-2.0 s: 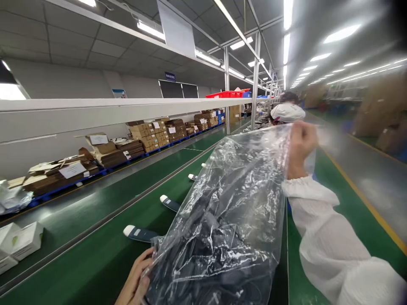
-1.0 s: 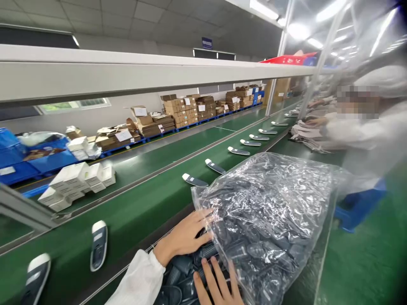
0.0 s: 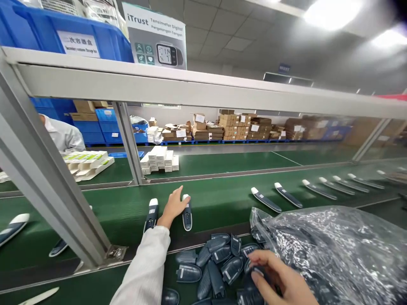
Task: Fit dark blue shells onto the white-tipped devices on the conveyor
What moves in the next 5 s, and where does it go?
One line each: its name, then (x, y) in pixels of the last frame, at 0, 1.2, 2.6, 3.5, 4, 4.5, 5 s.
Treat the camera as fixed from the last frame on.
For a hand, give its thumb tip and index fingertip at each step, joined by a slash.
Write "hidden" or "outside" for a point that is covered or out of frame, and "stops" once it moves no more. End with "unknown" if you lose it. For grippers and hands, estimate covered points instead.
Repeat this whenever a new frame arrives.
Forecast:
white-tipped blue device: (187, 213) hidden outside stops
white-tipped blue device: (266, 200) (266, 200) (190, 205) (120, 226) (4, 261) stops
white-tipped blue device: (288, 195) (288, 195) (288, 195) (165, 225) (167, 220) (171, 219) (118, 229)
dark blue shell: hidden (215, 208) (193, 210) (142, 226) (106, 237) (106, 237) hidden
dark blue shell: hidden hidden hidden hidden (166, 229) (175, 225) (157, 228)
left hand: (189, 197)/(184, 188) (198, 193)/(193, 180) (197, 200)/(193, 195) (159, 211)/(160, 202) (166, 207)/(168, 205) (176, 207)/(176, 200) (149, 205)/(144, 198)
right hand: (253, 273)/(246, 261) (217, 212)/(213, 201) (206, 220)/(200, 212) unknown

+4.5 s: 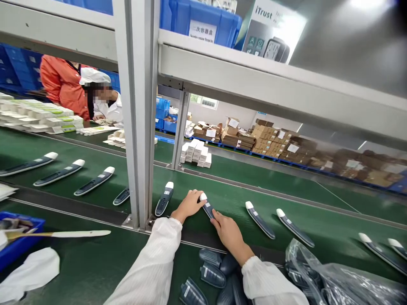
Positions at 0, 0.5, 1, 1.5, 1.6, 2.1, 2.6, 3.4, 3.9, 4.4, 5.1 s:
white-tipped blue device: (209, 210) (175, 201) (156, 192) stops
white-tipped blue device: (260, 220) (260, 220) (185, 208) (195, 209) (197, 209) (207, 210) (213, 209) (166, 199) stops
white-tipped blue device: (295, 228) (295, 228) (295, 228) (295, 228) (295, 228) (295, 228) (295, 228) (195, 207) (205, 209) (215, 213) (192, 214)
dark blue shell: (212, 218) (199, 214) (182, 209) (160, 204) (160, 204) (160, 204) (160, 204) hidden hidden hidden hidden
dark blue shell: hidden (208, 261) (209, 266) (209, 210) (206, 206) (212, 219) (218, 216) (163, 206) stops
dark blue shell: hidden hidden hidden hidden hidden hidden hidden (209, 211) (208, 219) (219, 222) hidden
left hand: (206, 200)/(206, 194) (182, 188)/(178, 181) (188, 192)/(186, 191) (194, 197)/(191, 194) (196, 197)/(192, 194) (205, 200)/(199, 198) (213, 201)/(207, 195) (196, 195)/(195, 188) (204, 198)/(200, 196) (211, 201)/(206, 200) (204, 188)/(200, 178)
right hand: (215, 220)/(214, 210) (208, 268)/(199, 256) (213, 254)/(203, 255) (211, 205)/(207, 200) (208, 205)/(204, 199) (209, 224)/(207, 213) (218, 227)/(214, 215) (213, 214)/(204, 206) (214, 230)/(205, 220) (224, 229)/(216, 221) (228, 248)/(232, 244)

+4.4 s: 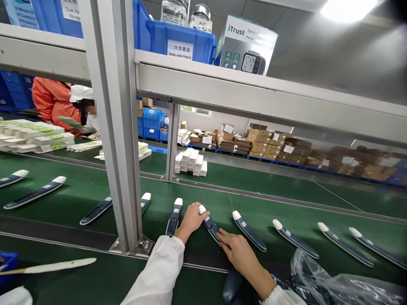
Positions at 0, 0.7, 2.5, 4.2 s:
white-tipped blue device: (212, 227) (187, 230) hidden hidden
white-tipped blue device: (249, 231) (249, 231) (191, 227) hidden
white-tipped blue device: hidden hidden (225, 231) (191, 231)
left hand: (207, 212)/(203, 212) (200, 199)/(195, 189) (192, 210)/(189, 208) (193, 211)/(189, 208)
right hand: (223, 244)/(214, 235) (227, 266)/(233, 260) unknown

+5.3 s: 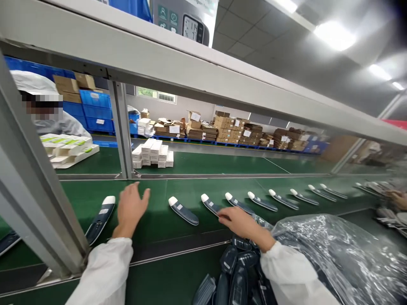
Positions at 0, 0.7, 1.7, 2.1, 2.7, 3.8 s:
white-tipped blue device: (183, 211) (139, 217) (92, 220) (92, 220) (92, 220) hidden
white-tipped blue device: (213, 208) (213, 208) (161, 215) (170, 212) (108, 229) hidden
white-tipped blue device: hidden hidden (216, 210) (216, 210) (216, 210) (160, 217)
dark blue shell: (225, 218) (211, 217) (165, 223) (174, 220) hidden hidden
dark blue shell: hidden hidden hidden hidden (226, 258) (184, 217)
left hand: (147, 190)/(139, 183) (141, 198)/(133, 199) (163, 202)/(157, 202) (171, 202)/(165, 202) (135, 194)/(126, 187) (156, 203)/(153, 202)
right hand: (219, 220)/(214, 219) (213, 215)/(206, 215) (167, 234)/(158, 223) (174, 228)/(167, 219) (225, 262)/(216, 252) (184, 217)/(180, 210)

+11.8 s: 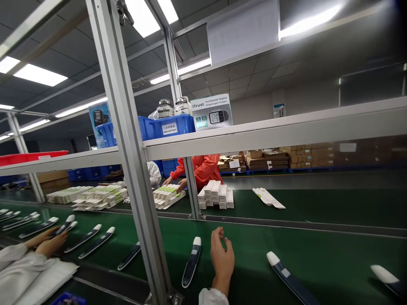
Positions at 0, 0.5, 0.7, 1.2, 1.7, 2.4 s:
white-tipped blue device: hidden (209, 257) (212, 265) (226, 271) (240, 271) (178, 249)
dark blue shell: hidden hidden hidden (228, 282) (240, 281) (175, 257)
left hand: (225, 238)/(224, 229) (207, 243)/(202, 234) (211, 244)/(206, 236) (221, 247)/(218, 245) (234, 248)/(228, 245) (202, 228)/(194, 224)

